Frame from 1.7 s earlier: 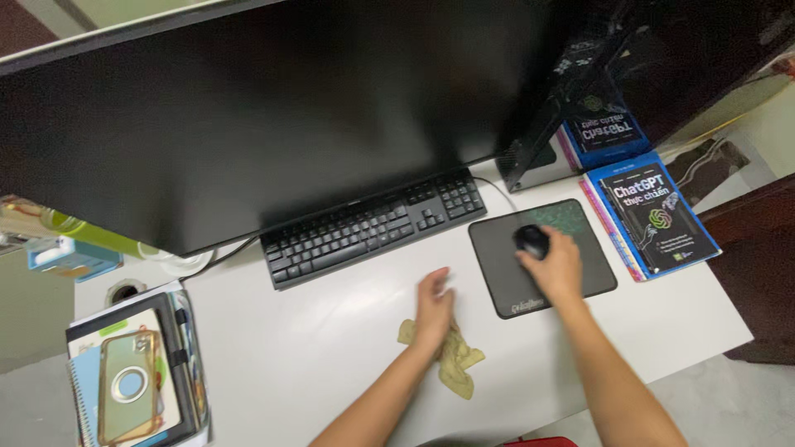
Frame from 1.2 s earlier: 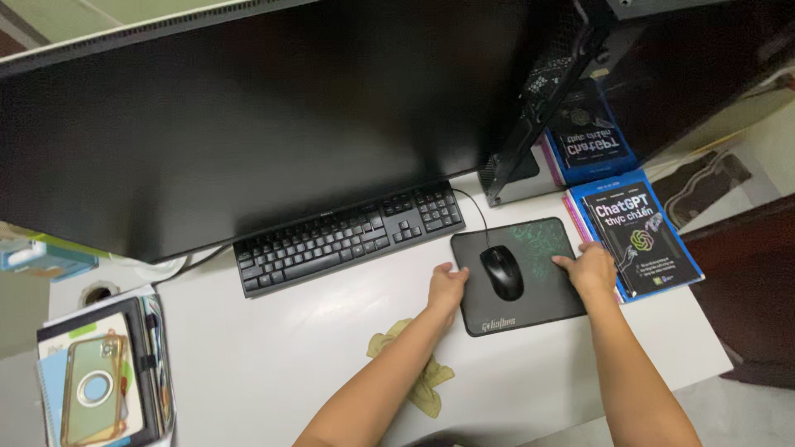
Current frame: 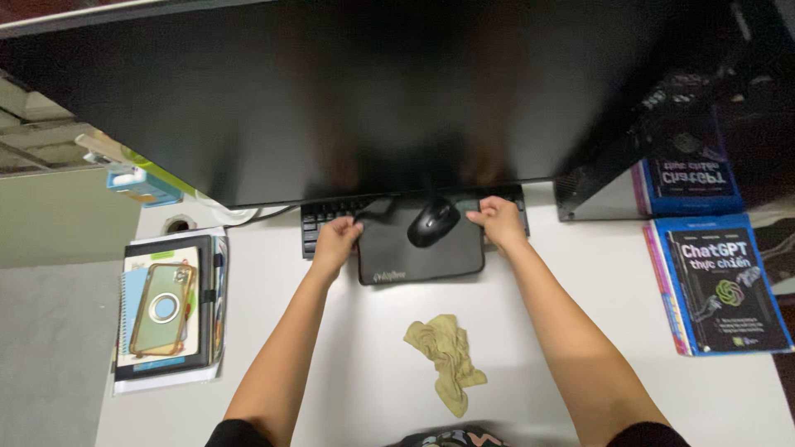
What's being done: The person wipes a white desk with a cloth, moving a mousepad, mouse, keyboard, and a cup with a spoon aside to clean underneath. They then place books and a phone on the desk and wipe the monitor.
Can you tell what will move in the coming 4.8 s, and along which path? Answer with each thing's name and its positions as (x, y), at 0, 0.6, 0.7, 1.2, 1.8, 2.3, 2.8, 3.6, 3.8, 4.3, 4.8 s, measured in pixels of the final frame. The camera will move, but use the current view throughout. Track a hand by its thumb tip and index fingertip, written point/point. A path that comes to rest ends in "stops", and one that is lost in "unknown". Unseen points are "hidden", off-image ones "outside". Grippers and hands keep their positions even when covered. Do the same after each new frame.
black computer mouse: (434, 222) (428, 206) (420, 212) stops
dark gray mousepad: (420, 241) (415, 227) (413, 230) (395, 233) stops
yellow-green cloth: (447, 358) (447, 358) (447, 358) (493, 327) (638, 424) (441, 344) (581, 261) (767, 440) (711, 383) (565, 409) (565, 409)
stack of books with blue ChatGPT cover: (720, 284) (720, 284) (720, 284) (720, 284) (720, 284) (720, 284) (720, 284) (720, 284) (720, 284) (702, 301) (711, 302)
left hand: (361, 225)/(364, 230) (351, 205)/(335, 207) (347, 209)/(323, 206) (398, 284)/(388, 265) (399, 316)/(402, 297) (409, 307)/(416, 293) (443, 294)/(452, 282) (416, 293)/(425, 284) (430, 287)/(439, 280) (611, 322)/(600, 301) (684, 272)/(651, 263)
right hand: (468, 216)/(477, 208) (468, 195)/(479, 192) (469, 200)/(479, 197) (490, 314)/(482, 289) (669, 422)/(683, 401) (432, 361)/(445, 323) (573, 260)/(601, 231) outside (714, 392)/(731, 384) (781, 349)/outside (760, 336)/(774, 331)

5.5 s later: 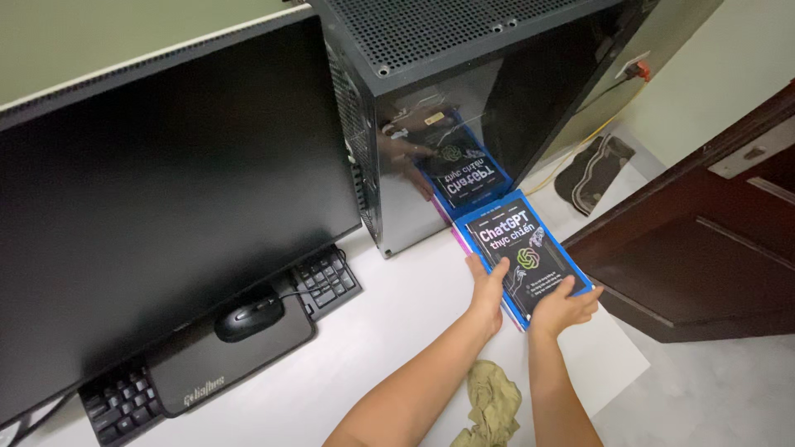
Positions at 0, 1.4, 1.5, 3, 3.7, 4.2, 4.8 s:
yellow-green cloth: (491, 405) outside outside outside (244, 422) (369, 334) (449, 280)
stack of books with blue ChatGPT cover: (522, 258) (485, 284) stops
left hand: (506, 261)/(471, 256) outside/(202, 409) outside/(170, 431) outside outside outside outside/(149, 418)
right hand: (568, 281)/(599, 290) outside outside outside outside (319, 389)/(313, 356) (415, 299)/(433, 268)

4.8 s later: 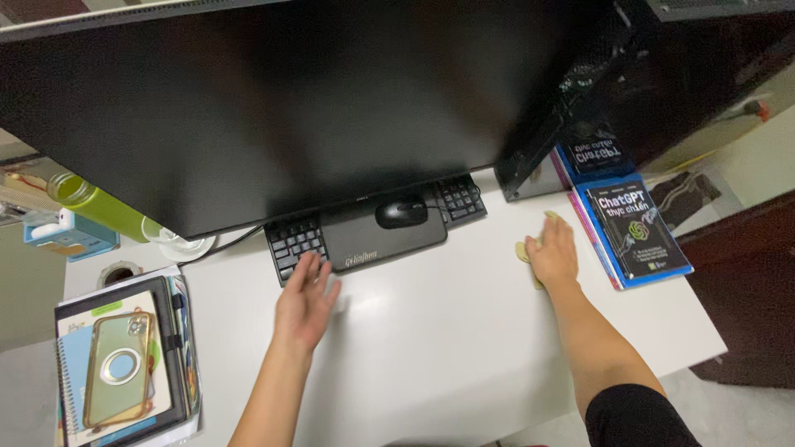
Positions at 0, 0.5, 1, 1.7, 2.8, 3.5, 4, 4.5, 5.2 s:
yellow-green cloth: (538, 247) (539, 367) (378, 376) (55, 52) (43, 92) outside (224, 225) (238, 235) (408, 191)
left hand: (304, 263)/(313, 252) (386, 287)/(382, 263) (378, 285)/(379, 244) outside outside outside outside outside outside/(32, 145)
right hand: (528, 240)/(551, 219) (525, 368)/(554, 348) (385, 381)/(378, 354) (100, 72)/outside (85, 100)/(7, 23) outside (189, 255)/(165, 228) (214, 264)/(185, 243) (402, 218)/(387, 202)

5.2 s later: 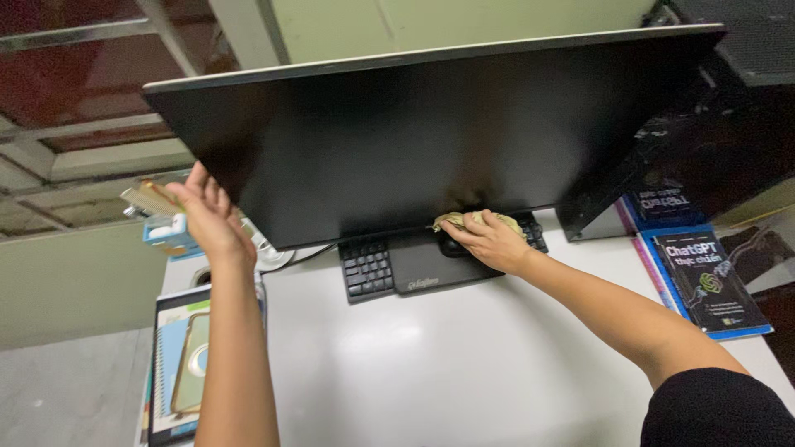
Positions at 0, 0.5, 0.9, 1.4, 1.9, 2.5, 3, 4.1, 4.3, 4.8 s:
yellow-green cloth: (478, 223) (541, 212) (554, 263) (542, 350) outside (552, 334) (419, 395) (385, 375) stops
left hand: (169, 192)/(201, 161) (174, 185)/(208, 149) (180, 197)/(187, 168) (282, 287)/(270, 260) (368, 319)/(371, 295) (399, 411)/(389, 359) (390, 354)/(402, 335) (380, 341)/(407, 344) stops
right hand: (474, 248)/(461, 231) (555, 241)/(544, 220) (550, 245)/(552, 233) (521, 324)/(532, 292) (504, 322)/(496, 283) (495, 347)/(520, 310) (405, 390)/(404, 361) (366, 394)/(367, 356) stops

